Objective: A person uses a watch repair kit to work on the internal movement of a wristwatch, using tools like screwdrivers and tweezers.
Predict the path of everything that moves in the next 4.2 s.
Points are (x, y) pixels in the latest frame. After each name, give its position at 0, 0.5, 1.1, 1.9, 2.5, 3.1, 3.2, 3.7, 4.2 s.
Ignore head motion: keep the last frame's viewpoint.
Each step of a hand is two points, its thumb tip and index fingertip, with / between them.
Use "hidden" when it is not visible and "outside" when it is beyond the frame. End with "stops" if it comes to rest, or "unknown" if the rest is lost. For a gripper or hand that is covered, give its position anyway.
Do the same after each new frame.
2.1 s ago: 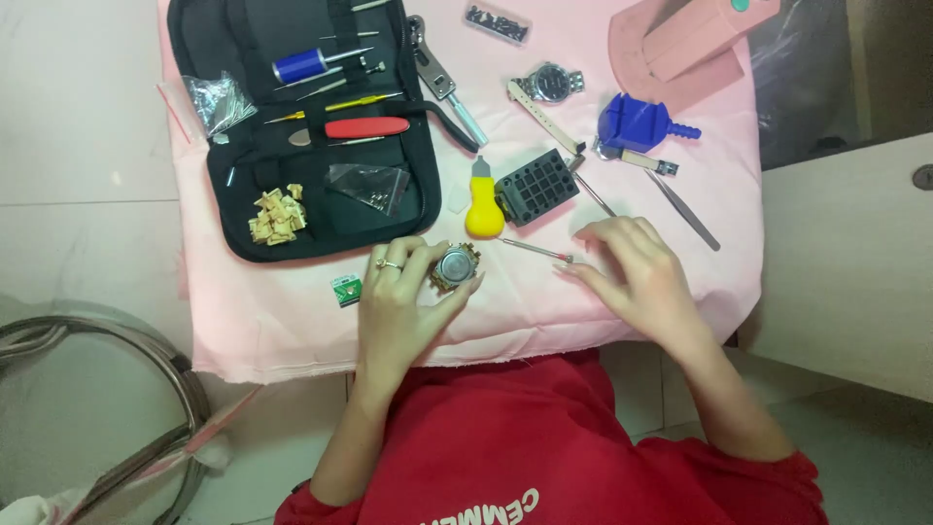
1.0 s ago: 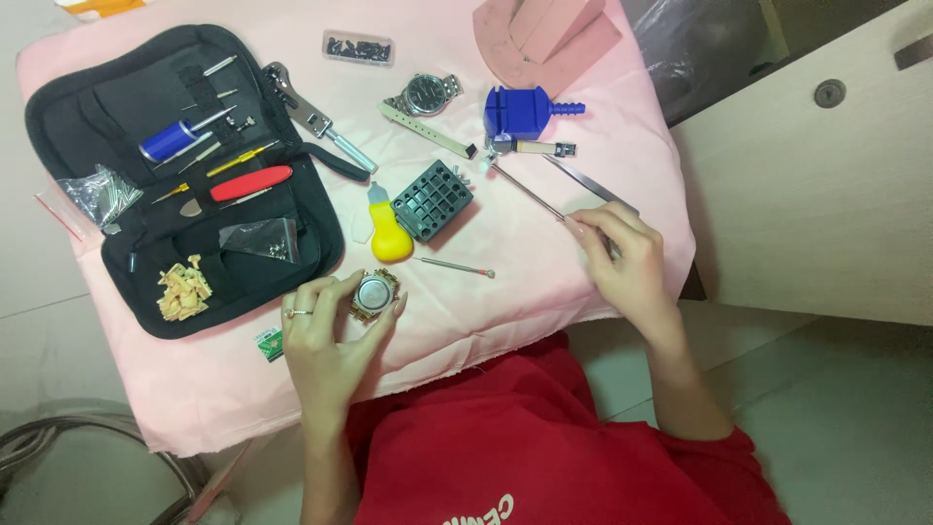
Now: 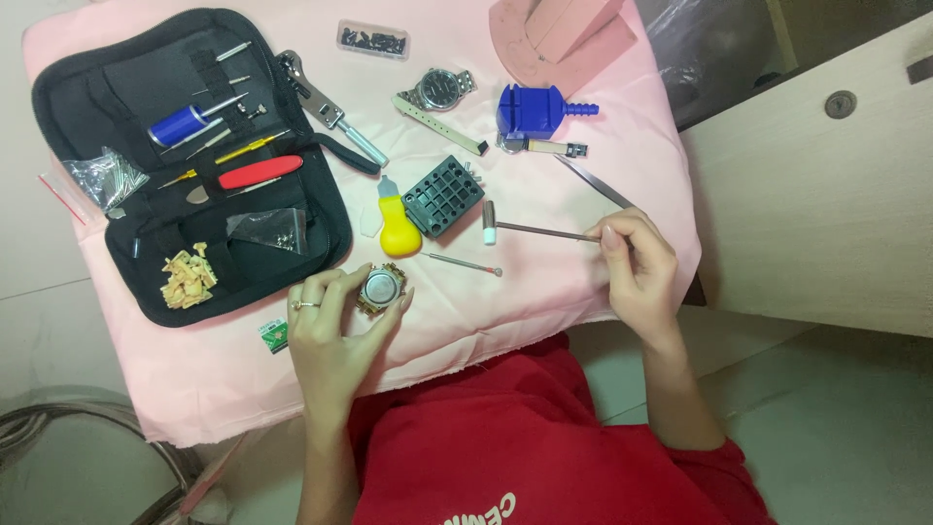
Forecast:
small silver screwdriver: (464, 262) (464, 262) (464, 262) (464, 262) (464, 268) (464, 282) (468, 278) (480, 260) (441, 271)
small watchmaker's hammer: (551, 232) (551, 231) (581, 200) (543, 219) (536, 228) stops
right hand: (608, 222)/(587, 235) (581, 238)/(573, 256) (613, 228)/(599, 233) (556, 248)/(565, 238) (485, 270)/(493, 252) (474, 276)/(486, 274) (481, 266)/(491, 268) (488, 256)/(485, 254) (437, 274)/(432, 277)

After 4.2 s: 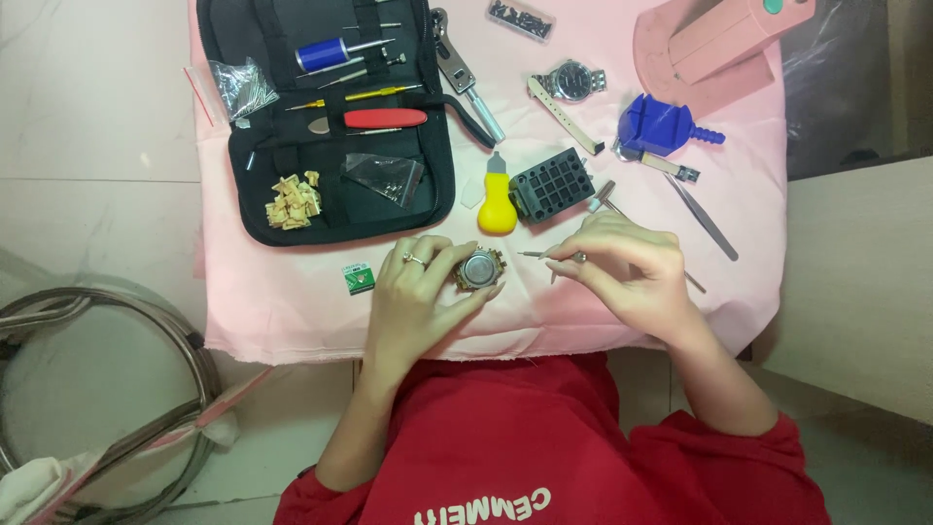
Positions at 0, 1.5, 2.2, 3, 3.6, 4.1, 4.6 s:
small silver screwdriver: (553, 255) (521, 255) (524, 264) (522, 267) (526, 260) (510, 279) (507, 284)
right hand: (553, 257)/(551, 258) (510, 255)/(507, 248) (516, 265)/(512, 270) (511, 264)/(502, 269) (522, 258)/(514, 267) (502, 275)/(493, 279) (515, 284)/(499, 286)

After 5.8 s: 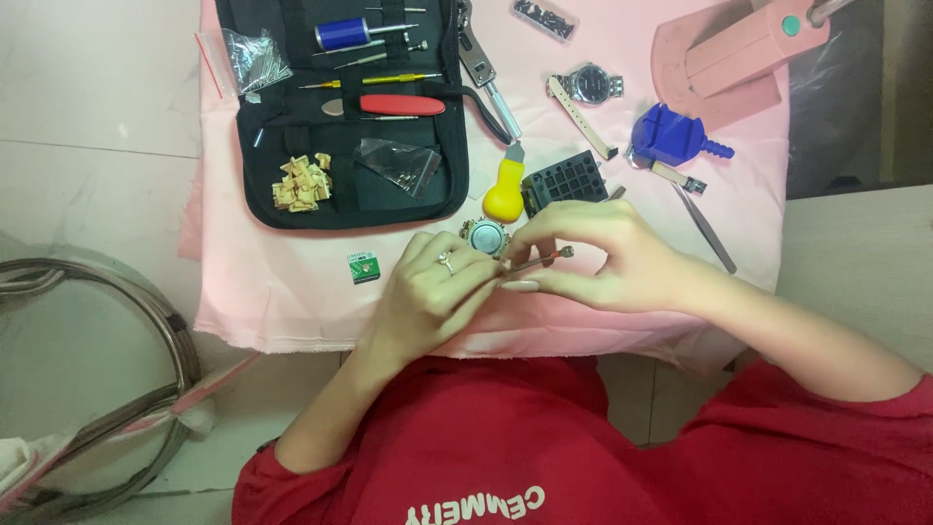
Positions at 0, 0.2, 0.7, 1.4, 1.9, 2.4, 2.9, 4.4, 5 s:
gold watch case with silver back: (487, 239) (487, 236) (487, 244) (486, 249) (487, 247) (489, 251) (491, 249) (503, 258) (501, 257)
left hand: (500, 277)/(500, 274) (499, 264)/(494, 263) (493, 261)/(493, 214) (495, 261)/(486, 229) (493, 259)/(488, 227) (495, 271)/(499, 232) (486, 266)/(501, 237) (504, 293)/(512, 227) (501, 281)/(510, 234)
right hand: (510, 280)/(504, 263) (531, 263)/(523, 267) (549, 241)/(536, 248) (543, 253)/(543, 257) (534, 258)/(536, 266) (540, 255)/(548, 258) (512, 266)/(517, 259) (547, 259)/(543, 263) (528, 267)/(530, 269)

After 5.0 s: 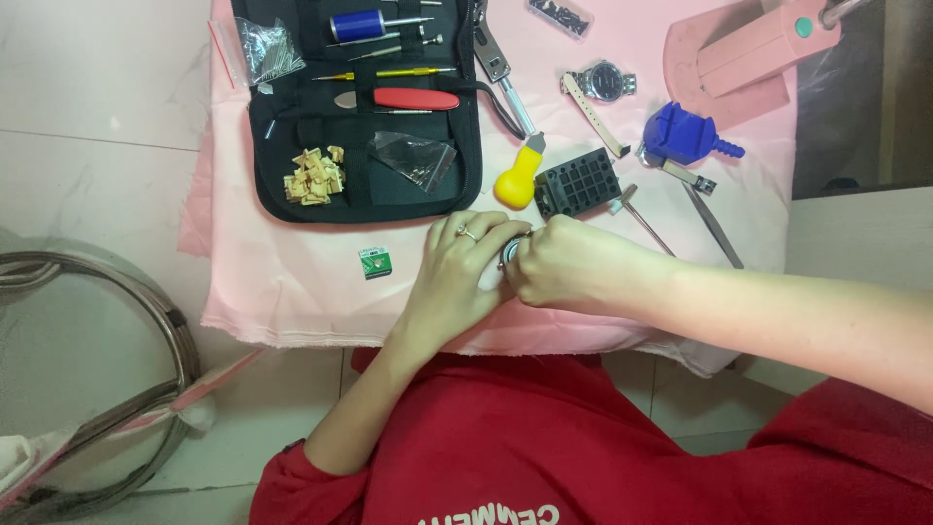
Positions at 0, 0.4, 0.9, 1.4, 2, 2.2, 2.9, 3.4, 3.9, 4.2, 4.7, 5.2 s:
gold watch case with silver back: (515, 254) (516, 255) (524, 257) (533, 259) (534, 257) (534, 258) (533, 259) (522, 263) stops
left hand: (514, 277)/(525, 230) (509, 268)/(525, 233) (525, 269)/(520, 235) (558, 284)/(516, 228) (558, 274)/(520, 226) (559, 275)/(520, 226) (558, 276)/(522, 222) (523, 287)/(530, 231) (506, 295)/(546, 251) (512, 292)/(552, 233) (510, 286)/(543, 232) (515, 291)/(538, 243)
right hand: (541, 263)/(543, 266) (538, 267)/(538, 264) (550, 249)/(553, 265) (576, 243)/(568, 246) (569, 231)/(568, 248) (567, 231)/(567, 249) (563, 229)/(560, 243) (555, 234)/(572, 253) (560, 240)/(577, 260) (571, 247)/(576, 262) (576, 243)/(577, 261) (562, 253)/(564, 259)

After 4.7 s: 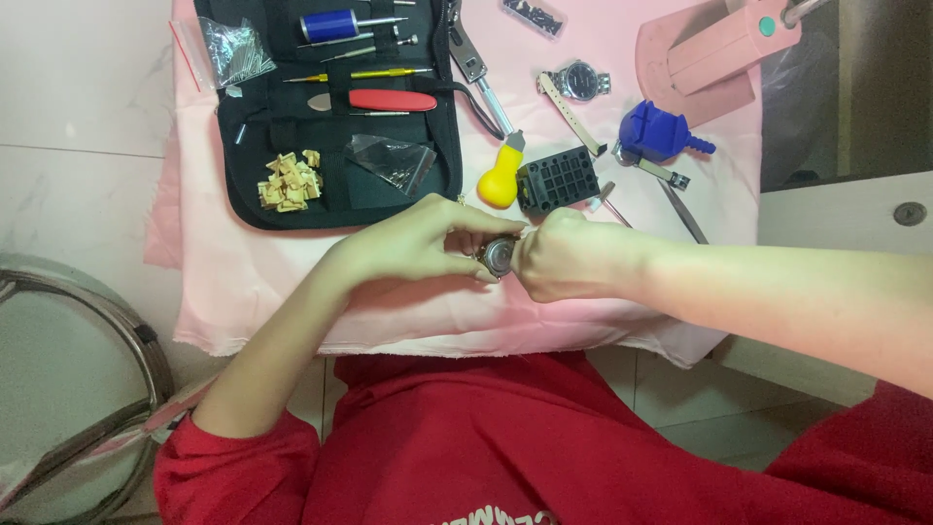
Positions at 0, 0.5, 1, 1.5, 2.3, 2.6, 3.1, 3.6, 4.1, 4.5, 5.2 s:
gold watch case with silver back: (499, 257) (500, 261) (504, 264) (489, 266) (453, 249) (457, 253) (457, 256) (460, 266) (459, 274) (463, 278) (461, 210)
small silver screwdriver: hidden hidden hidden hidden (491, 257) (494, 256) (495, 257) (495, 262) (494, 267) (486, 265) (485, 225)
left hand: (493, 287)/(524, 232) (498, 292)/(520, 243) (510, 293)/(517, 244) (483, 268)/(510, 233) (414, 253)/(445, 224) (424, 263)/(451, 227) (426, 265)/(454, 230) (446, 285)/(469, 241) (440, 292)/(465, 254) (469, 288)/(479, 244) (436, 211)/(457, 180)
right hand: (557, 242)/(558, 259) (543, 252)/(545, 258) (560, 257)/(551, 254) (540, 281)/(528, 281) (529, 261)/(509, 259) (531, 261)/(515, 264) (533, 266)/(519, 272) (534, 269)/(520, 276) (530, 268)/(521, 286) (537, 269)/(506, 260) (506, 231)/(512, 221)

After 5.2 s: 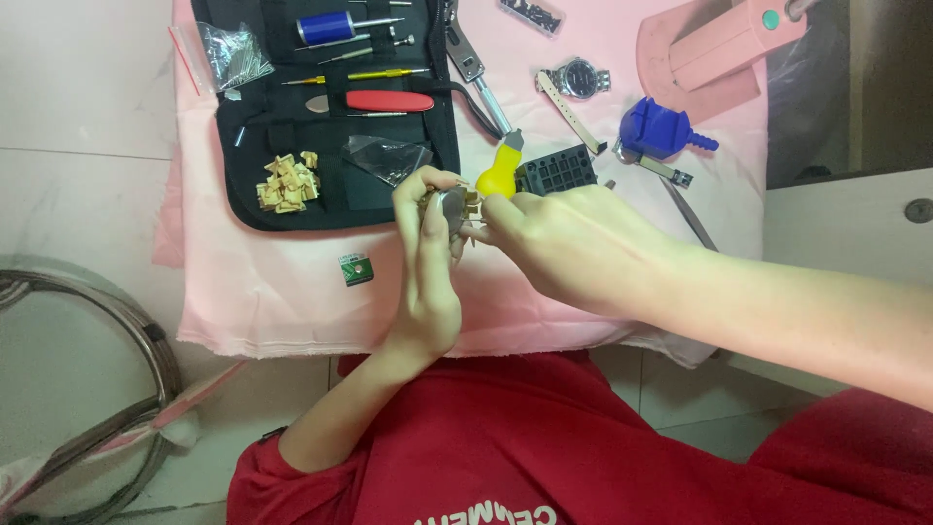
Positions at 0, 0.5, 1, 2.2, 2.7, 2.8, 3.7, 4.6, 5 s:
gold watch case with silver back: (453, 211) (464, 217) (470, 209) (460, 197) (433, 190) (433, 196) (447, 191) (428, 190) (432, 202)
small silver screwdriver: (480, 226) hidden hidden hidden (466, 202) (467, 208) hidden (458, 208) hidden
left hand: (428, 212)/(450, 181) (445, 210)/(469, 184) (448, 192)/(477, 178) (440, 167)/(470, 163) (410, 196)/(427, 159) (411, 207)/(428, 169) (419, 170)/(449, 160) (412, 211)/(425, 158) (440, 210)/(463, 157)
right hand: (501, 232)/(507, 221) (520, 241)/(515, 226) (530, 229)/(533, 237) (528, 210)/(529, 204) (496, 209)/(503, 218) (492, 215)/(491, 234) (516, 196)/(506, 194) (492, 216)/(482, 216) (523, 219)/(493, 215)

